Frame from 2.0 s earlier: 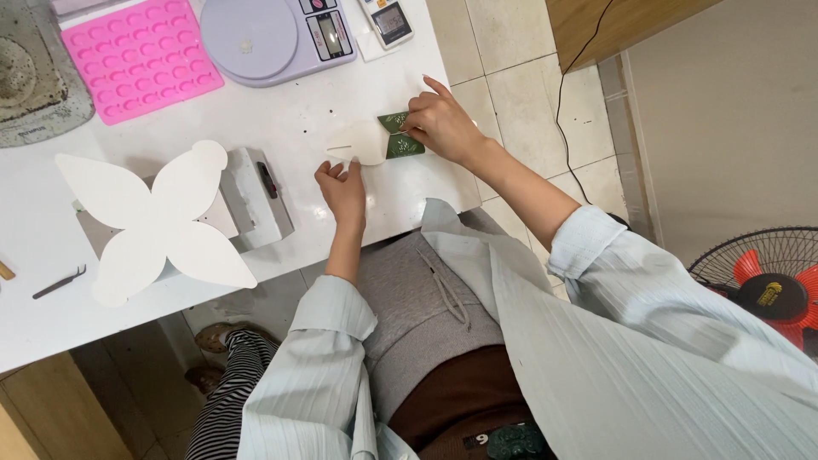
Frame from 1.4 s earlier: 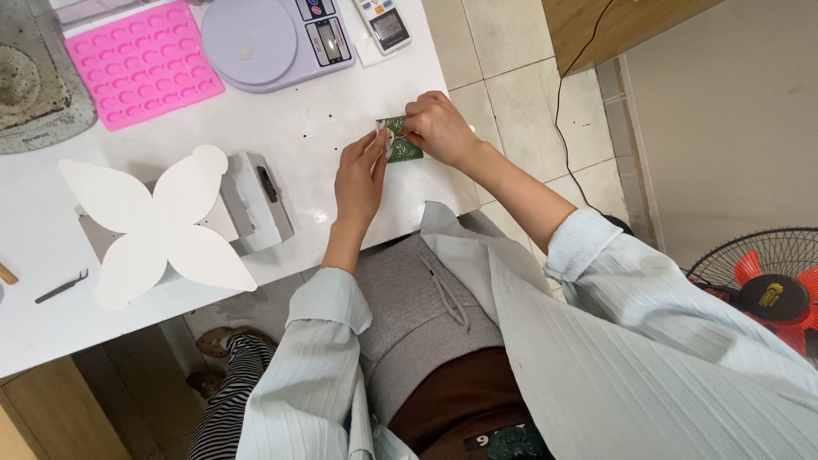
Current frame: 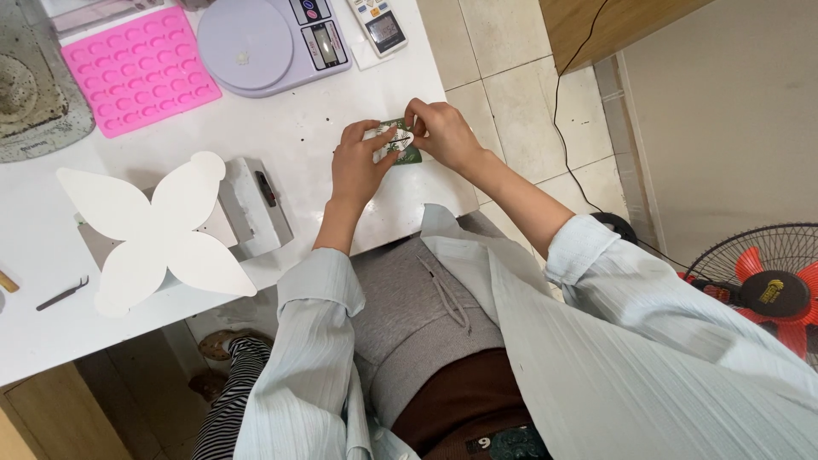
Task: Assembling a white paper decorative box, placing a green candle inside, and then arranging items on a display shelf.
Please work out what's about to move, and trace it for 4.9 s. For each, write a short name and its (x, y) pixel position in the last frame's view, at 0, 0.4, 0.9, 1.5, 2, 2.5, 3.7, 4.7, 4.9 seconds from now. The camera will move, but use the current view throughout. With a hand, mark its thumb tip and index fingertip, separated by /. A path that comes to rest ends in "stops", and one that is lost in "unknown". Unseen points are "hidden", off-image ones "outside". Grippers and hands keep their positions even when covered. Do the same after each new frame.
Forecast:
left hand: (398, 156)/(394, 132) (399, 156)/(395, 132) (397, 154)/(392, 130) (399, 145)/(397, 126) (390, 145)/(404, 135) (385, 146)/(400, 133) (351, 273)/(348, 274) (396, 190)/(364, 172) (401, 190)/(365, 176)
right hand: (412, 139)/(413, 123) (410, 142)/(413, 128) (412, 134)/(421, 129) (408, 129)/(409, 138) (411, 128)/(410, 137) (408, 127)/(407, 137) (496, 217)/(500, 218) (455, 119)/(462, 109) (446, 116)/(453, 113)

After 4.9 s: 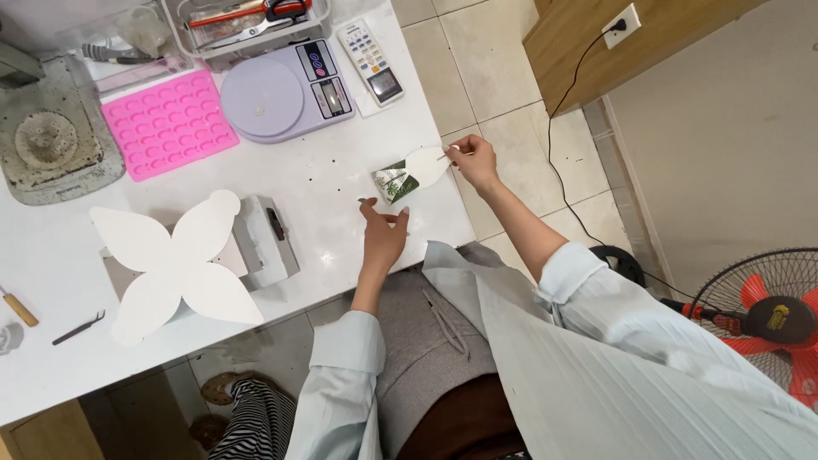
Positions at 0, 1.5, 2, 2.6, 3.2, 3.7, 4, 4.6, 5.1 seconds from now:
left hand: (406, 211)/(372, 200) (373, 201)/(357, 187) (381, 191)/(376, 170) (398, 195)/(405, 171) (409, 194)/(409, 172) (411, 194)/(411, 172) (410, 191)/(411, 170) (406, 186)/(411, 171) (413, 186)/(407, 156)
right hand: (446, 144)/(452, 142) (439, 176)/(435, 170) (417, 185)/(414, 178) (414, 184)/(413, 178) (417, 184)/(416, 177) (419, 184)/(417, 175) (418, 183)/(428, 167) (433, 179)/(433, 169) (426, 173)/(428, 175)

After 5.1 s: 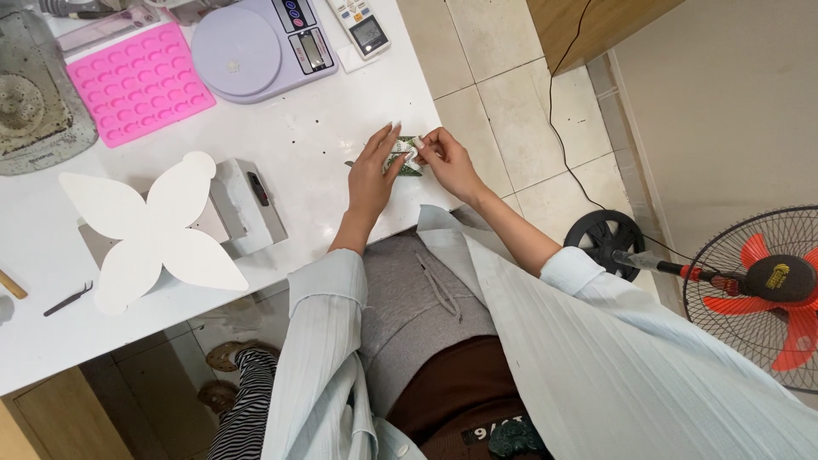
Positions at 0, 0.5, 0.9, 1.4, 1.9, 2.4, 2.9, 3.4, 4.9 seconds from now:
left hand: (406, 157)/(399, 126) (403, 157)/(395, 146) (387, 161)/(401, 153) (393, 155)/(400, 147) (393, 157)/(411, 145) (394, 159)/(404, 149) (388, 145)/(385, 146) (372, 120)/(354, 103) (385, 147)/(350, 95)
right hand: (420, 144)/(421, 146) (412, 143)/(420, 155) (414, 144)/(420, 152) (418, 143)/(419, 150) (419, 142)/(421, 148) (414, 142)/(421, 151) (411, 163)/(416, 117) (414, 153)/(411, 108) (457, 168)/(473, 81)

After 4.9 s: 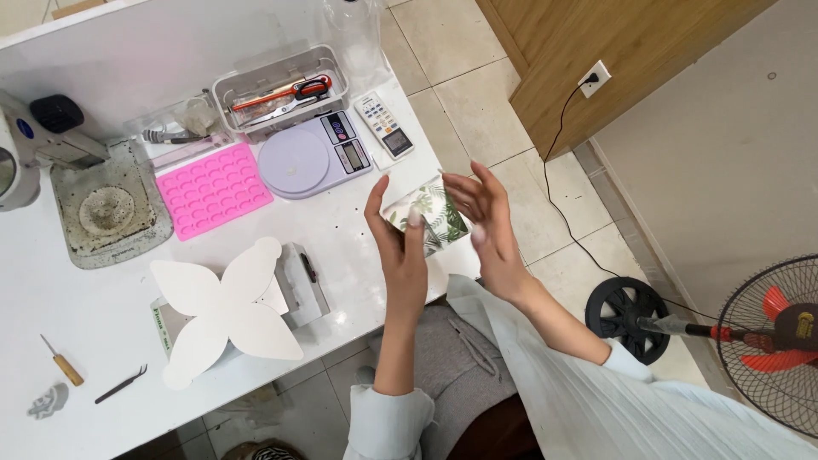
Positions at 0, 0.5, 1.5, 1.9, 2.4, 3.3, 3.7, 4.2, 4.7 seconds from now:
green and white leaf-print paper gift box: (427, 217) (432, 213) (452, 207) (468, 193) (464, 206) (505, 143) (561, 92) (628, 83) (713, 80)
left hand: (413, 213)/(385, 179) (432, 212)/(413, 185) (453, 211)/(415, 172) (426, 208)/(398, 180) (485, 204)/(425, 165) (477, 114)/(521, 120) (535, 49)/(581, 69) (622, 38)/(650, 55) (699, 45)/(722, 54)
right hand: (470, 224)/(476, 163) (456, 200)/(440, 175) (481, 173)/(438, 171) (486, 154)/(434, 171) (482, 163)/(433, 177) (609, 143)/(583, 122) (628, 121)/(638, 89) (655, 135)/(707, 90) (719, 187)/(745, 162)

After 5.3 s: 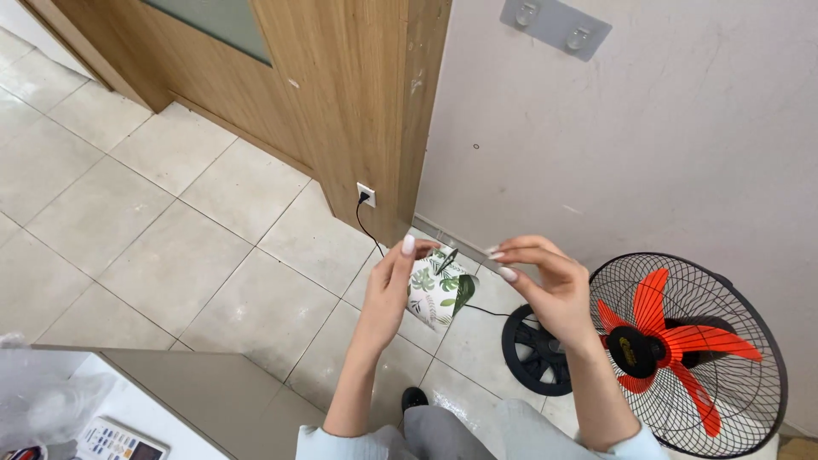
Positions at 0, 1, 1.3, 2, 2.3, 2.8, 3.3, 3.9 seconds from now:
green and white leaf-print paper gift box: (437, 284) (205, 140) (180, 83) (85, 55) (9, 29) outside outside outside
left hand: (407, 243)/(435, 249) (202, 163)/(155, 139) (192, 112)/(142, 97) (96, 71)/(73, 79) (22, 46)/outside outside outside outside
right hand: (511, 267)/(507, 256) (200, 110)/(199, 116) (173, 47)/(174, 59) (59, 10)/(63, 22) outside outside outside outside

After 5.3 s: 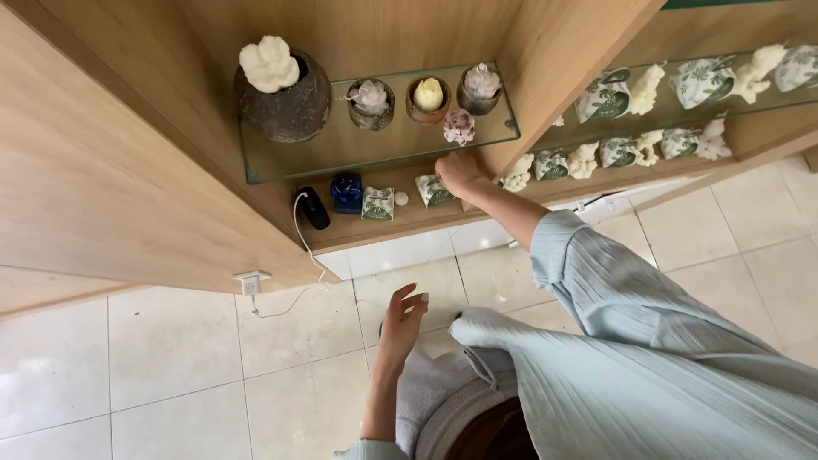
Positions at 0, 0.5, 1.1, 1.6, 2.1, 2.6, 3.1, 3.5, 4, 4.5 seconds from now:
green and white leaf-print paper gift box: (435, 189) (439, 174) (417, 170) (438, 186) stops
green and white leaf-print paper gift box: (378, 203) (378, 203) (378, 203) (378, 203) (378, 203) (378, 203) (378, 203) (403, 197) (412, 187) (411, 180)
small blue gift box: (346, 193) (346, 193) (346, 193) (346, 193) (346, 193) (374, 190) (382, 185) stops
left hand: (424, 298)/(415, 286) (418, 290)/(412, 279) (413, 287)/(408, 279) (401, 298)/(395, 288) (400, 305)/(396, 298) (395, 311)/(391, 304) (390, 308)/(386, 303) (402, 306)/(398, 300) stops
right hand: (446, 175)/(442, 176) (466, 171)/(464, 170) (442, 177)/(442, 159) (427, 210)/(428, 192) (417, 202)/(408, 172) (385, 213)/(388, 182) (404, 169)/(405, 159) (423, 207)/(425, 195) (431, 186)/(434, 183) (428, 184)/(430, 180)

